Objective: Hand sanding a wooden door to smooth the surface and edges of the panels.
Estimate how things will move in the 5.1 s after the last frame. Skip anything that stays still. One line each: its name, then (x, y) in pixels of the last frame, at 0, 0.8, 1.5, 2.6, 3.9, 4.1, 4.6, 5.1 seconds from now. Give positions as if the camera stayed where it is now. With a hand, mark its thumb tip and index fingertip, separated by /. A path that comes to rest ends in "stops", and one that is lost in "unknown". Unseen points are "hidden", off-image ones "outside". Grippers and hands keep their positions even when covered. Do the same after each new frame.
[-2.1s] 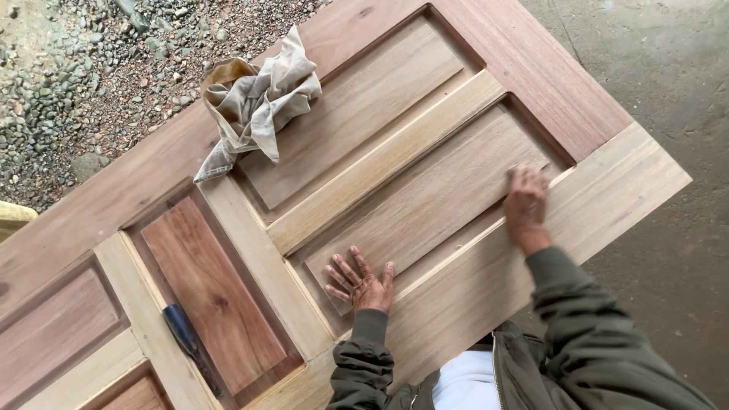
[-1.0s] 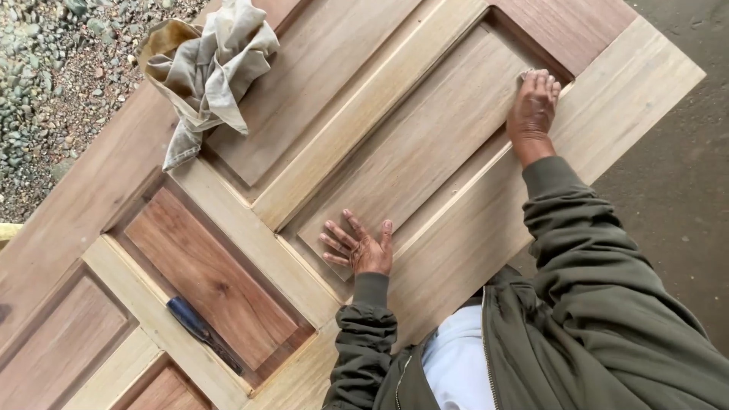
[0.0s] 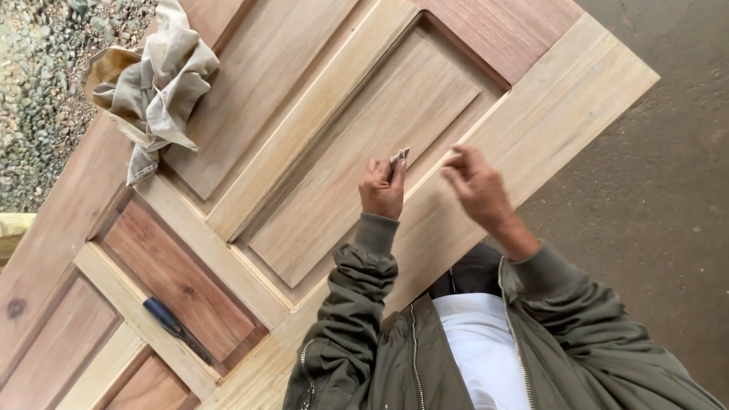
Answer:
small folded piece of sandpaper: (400, 156) (476, 106) (480, 100) (345, 122) (425, 29) (389, 78) (346, 125) (386, 71)
left hand: (404, 160)/(399, 168) (472, 114)/(474, 110) (478, 99)/(476, 97) (342, 126)/(342, 118) (415, 38)/(417, 26) (379, 95)/(385, 75) (352, 134)/(344, 125) (413, 32)/(418, 42)
right hand: (440, 172)/(450, 149) (514, 151)/(512, 140) (512, 151)/(512, 139) (505, 146)/(503, 131) (499, 142)/(498, 137) (499, 140)/(499, 135) (499, 144)/(499, 138) (502, 138)/(501, 134)

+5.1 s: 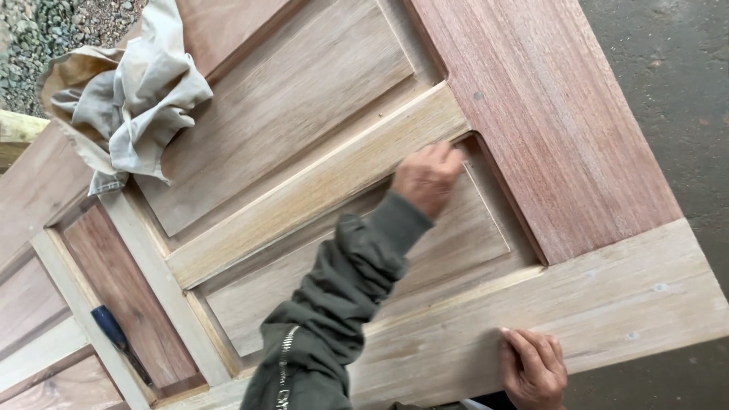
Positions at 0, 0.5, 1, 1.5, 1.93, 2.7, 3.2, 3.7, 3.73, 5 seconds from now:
small folded piece of sandpaper: (399, 191) (481, 146) (445, 274) (392, 189) (419, 176) (274, 255) (252, 266) (291, 244) (308, 236) (332, 233)
left hand: (448, 156)/(450, 168) (478, 141)/(474, 146) (456, 246)/(467, 242) (359, 240)/(348, 216) (305, 254)/(293, 249) (221, 328)/(201, 306) (227, 338)/(192, 314) (230, 337)/(191, 311) (228, 336)/(190, 311) (225, 342)/(186, 333)
right hand: (506, 336)/(507, 331) (503, 332)/(505, 330) (445, 280)/(442, 256) (406, 195)/(397, 187) (428, 176)/(421, 174) (280, 259)/(276, 257) (260, 268)/(256, 268) (298, 247)/(297, 243) (319, 239)/(312, 235) (333, 228)/(326, 225)

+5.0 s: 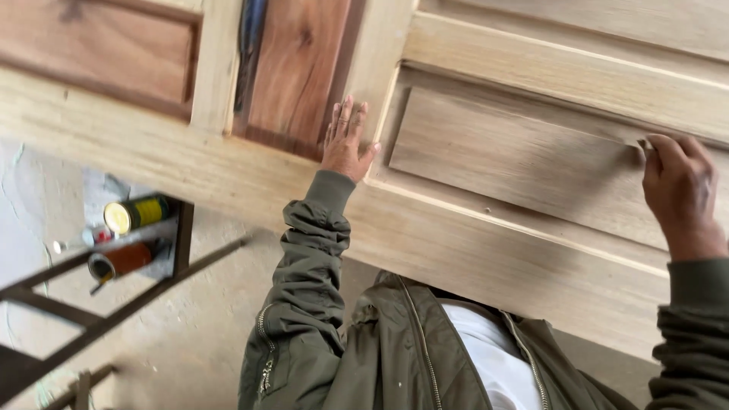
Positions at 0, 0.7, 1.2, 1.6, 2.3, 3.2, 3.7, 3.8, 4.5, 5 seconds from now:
small folded piece of sandpaper: (644, 147) (474, 215) (431, 222) (472, 189) (446, 181) (439, 160) (449, 151) (447, 148) (406, 109) (412, 100)
left hand: (376, 145)/(364, 105) (461, 213)/(456, 198) (425, 208)/(429, 207) (346, 192)/(313, 178) (348, 198)/(313, 182) (347, 198)/(312, 183) (350, 198)/(315, 182) stops
right hand: (654, 144)/(648, 137) (480, 198)/(479, 179) (458, 225)/(443, 220) (491, 209)/(473, 196) (458, 202)/(441, 190) (450, 176)/(435, 163) (467, 168)/(449, 157) (459, 163)/(446, 152) (418, 118)/(404, 108) (434, 113)/(410, 99)

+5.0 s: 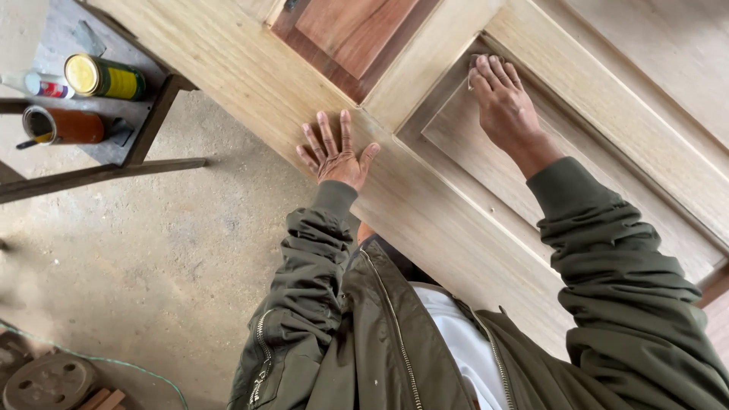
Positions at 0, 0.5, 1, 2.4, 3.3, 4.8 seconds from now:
small folded piece of sandpaper: (474, 71) (472, 68) (561, 270) (462, 165) (396, 121) (490, 54)
left hand: (375, 145)/(341, 111) (375, 143)/(339, 110) (458, 198)/(452, 154) (433, 190)/(437, 170) (354, 135)/(355, 128) (405, 137)/(397, 139)
right hand: (489, 93)/(472, 69) (481, 91)/(467, 70) (575, 291)/(560, 271) (479, 188)/(461, 170) (413, 143)/(395, 129) (490, 89)/(487, 60)

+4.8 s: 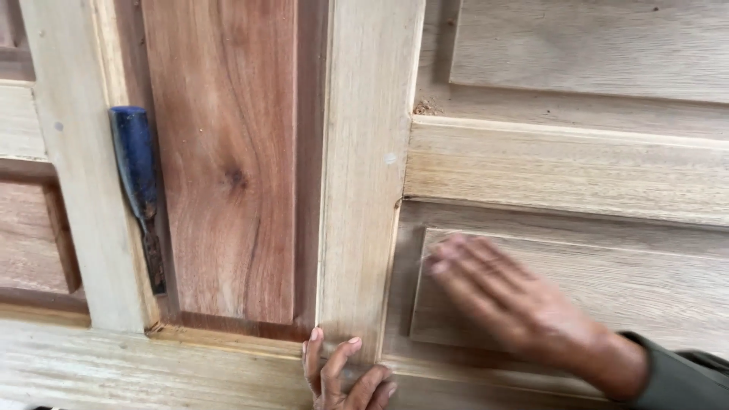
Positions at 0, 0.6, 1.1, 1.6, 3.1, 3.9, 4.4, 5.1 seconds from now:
small folded piece of sandpaper: (439, 248) (456, 227) (459, 344) (483, 398) (367, 373) (400, 377) (502, 255) outside
left hand: (393, 377)/(384, 374) (394, 380)/(387, 373) (383, 366)/(385, 362) (390, 380)/(383, 359) (348, 393)/(349, 388) (366, 395)/(364, 372) outside/(453, 379) (543, 288)/(495, 243)
right hand: (472, 308)/(440, 272) (495, 257)/(468, 233) (495, 385)/(466, 355) outside/(488, 406) (377, 361)/(394, 393) (412, 381)/(401, 372) (505, 259)/(504, 249) outside

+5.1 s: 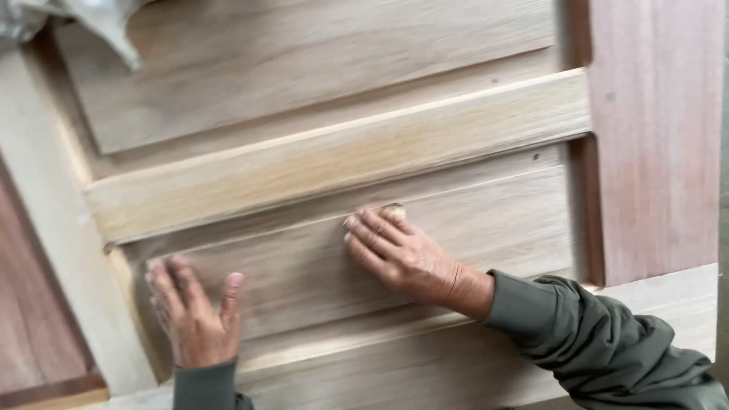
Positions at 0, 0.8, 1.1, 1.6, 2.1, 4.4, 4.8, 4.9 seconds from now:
small folded piece of sandpaper: (385, 214) (640, 217) (623, 185) (529, 170) (417, 193) (384, 194) (511, 178) (437, 188)
left hand: (237, 281)/(173, 260) (581, 257)/(575, 189) (546, 213)/(518, 172) (426, 217)/(402, 204) (229, 327)/(197, 317) outside outside outside
right hand: (366, 254)/(349, 239) (668, 236)/(644, 217) (634, 195)/(629, 188) (560, 164)/(527, 166) (434, 196)/(416, 195) (403, 195)/(383, 192) (514, 186)/(508, 188) (461, 204)/(457, 205)

